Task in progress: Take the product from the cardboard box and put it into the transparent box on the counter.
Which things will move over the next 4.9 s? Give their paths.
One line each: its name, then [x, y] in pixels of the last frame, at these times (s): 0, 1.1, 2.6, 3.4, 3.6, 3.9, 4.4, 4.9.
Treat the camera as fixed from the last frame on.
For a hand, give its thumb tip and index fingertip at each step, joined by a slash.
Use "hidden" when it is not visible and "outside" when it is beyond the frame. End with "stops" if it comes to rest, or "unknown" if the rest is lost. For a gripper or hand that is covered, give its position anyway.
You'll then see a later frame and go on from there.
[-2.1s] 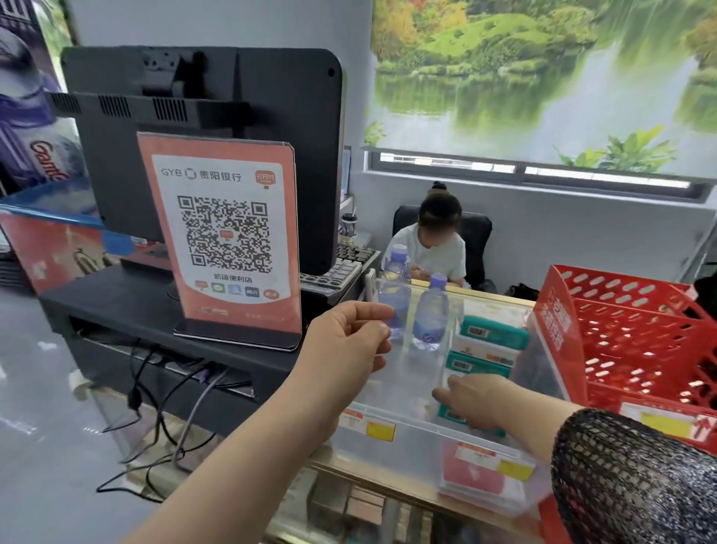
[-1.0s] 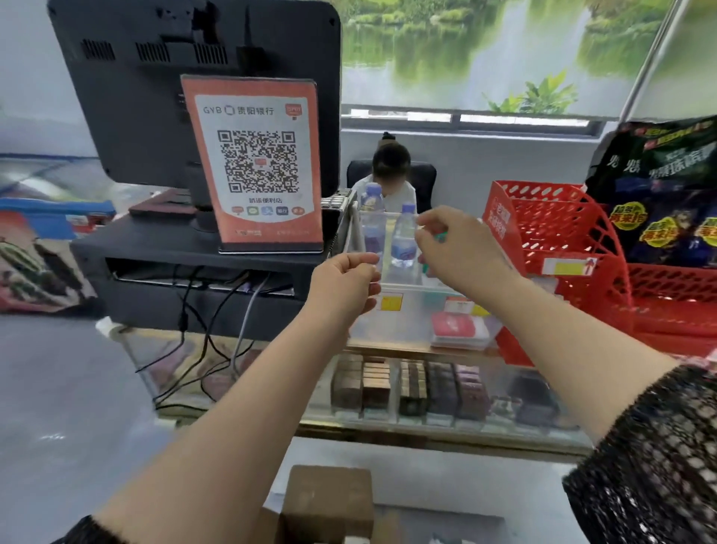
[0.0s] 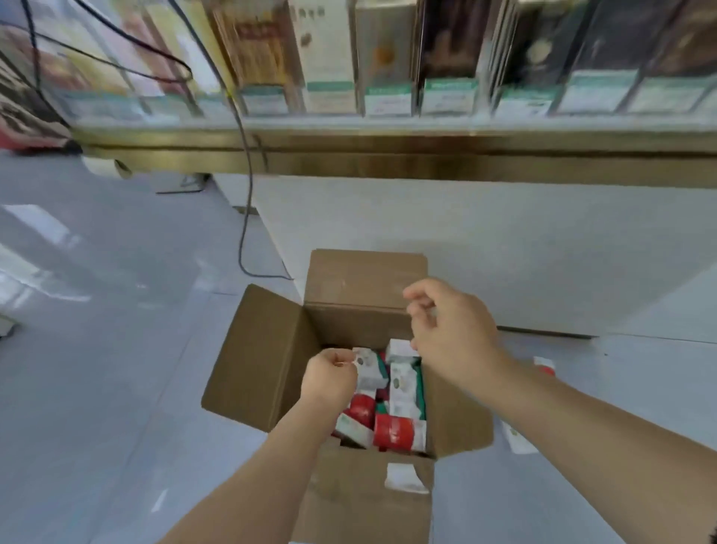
white and teal tissue pack: [403, 350] hidden hidden outside outside outside outside hidden
left hand: [345, 363]/[355, 355] [393, 357]/[389, 347] unknown
right hand: [416, 301]/[400, 291] [396, 315]/[388, 305] unknown

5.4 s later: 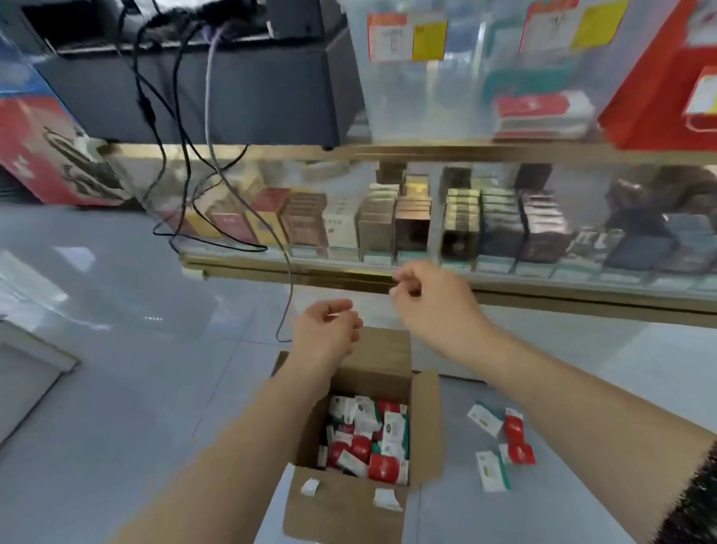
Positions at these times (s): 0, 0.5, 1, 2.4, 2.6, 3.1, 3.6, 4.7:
white and teal tissue pack: [365, 414] [365, 414] [369, 414] [324, 301] [307, 127] hidden outside outside
left hand: [350, 309]/[351, 300] [366, 410]/[370, 410] [372, 411]/[371, 416] [283, 280]/[292, 278] [246, 109]/[266, 104] outside outside outside
right hand: [392, 281]/[388, 269] [386, 376]/[381, 367] [381, 386]/[377, 378] [344, 324]/[339, 253] [343, 204]/[324, 54] outside outside [546, 1]/[540, 2]

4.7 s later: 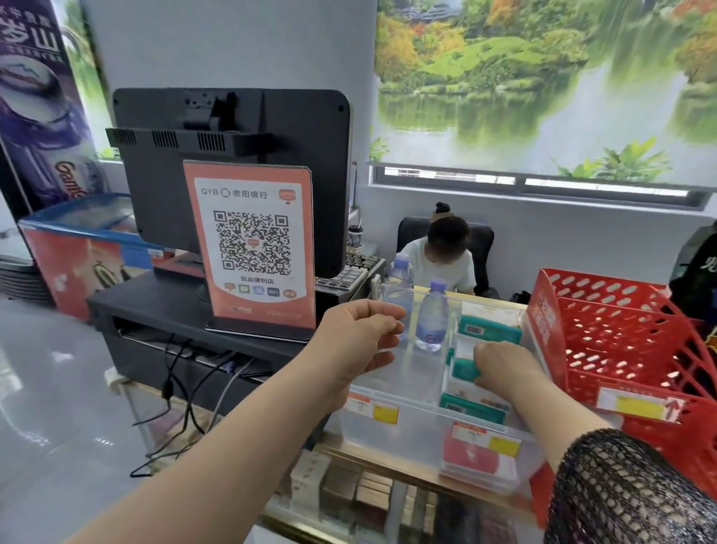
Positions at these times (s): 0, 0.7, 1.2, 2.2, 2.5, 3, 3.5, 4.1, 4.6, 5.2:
white and teal tissue pack: [470, 361] [482, 377] stops
white and teal tissue pack: outside outside outside outside outside outside outside outside outside [474, 344]
left hand: [392, 321]/[407, 315] [324, 366]/[338, 357] [276, 543]/[294, 525] outside outside outside outside outside [286, 507]/outside [327, 356]/[350, 378]
right hand: [482, 366]/[480, 358] [379, 332]/[392, 329] [307, 504]/[310, 491] outside outside outside outside outside [371, 480]/[362, 413] [501, 350]/[495, 323]

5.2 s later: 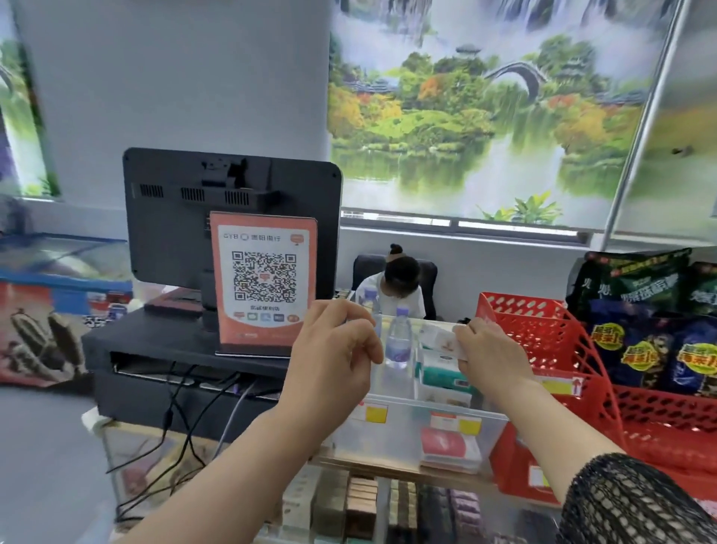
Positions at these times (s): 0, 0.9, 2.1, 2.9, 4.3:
white and teal tissue pack: [444, 343] [443, 354] [452, 356] stops
left hand: [354, 350]/[374, 361] [369, 360]/[388, 364] [326, 422]/[341, 410] outside outside
right hand: [462, 349]/[455, 329] [450, 356]/[445, 340] [372, 400]/[367, 387] outside outside

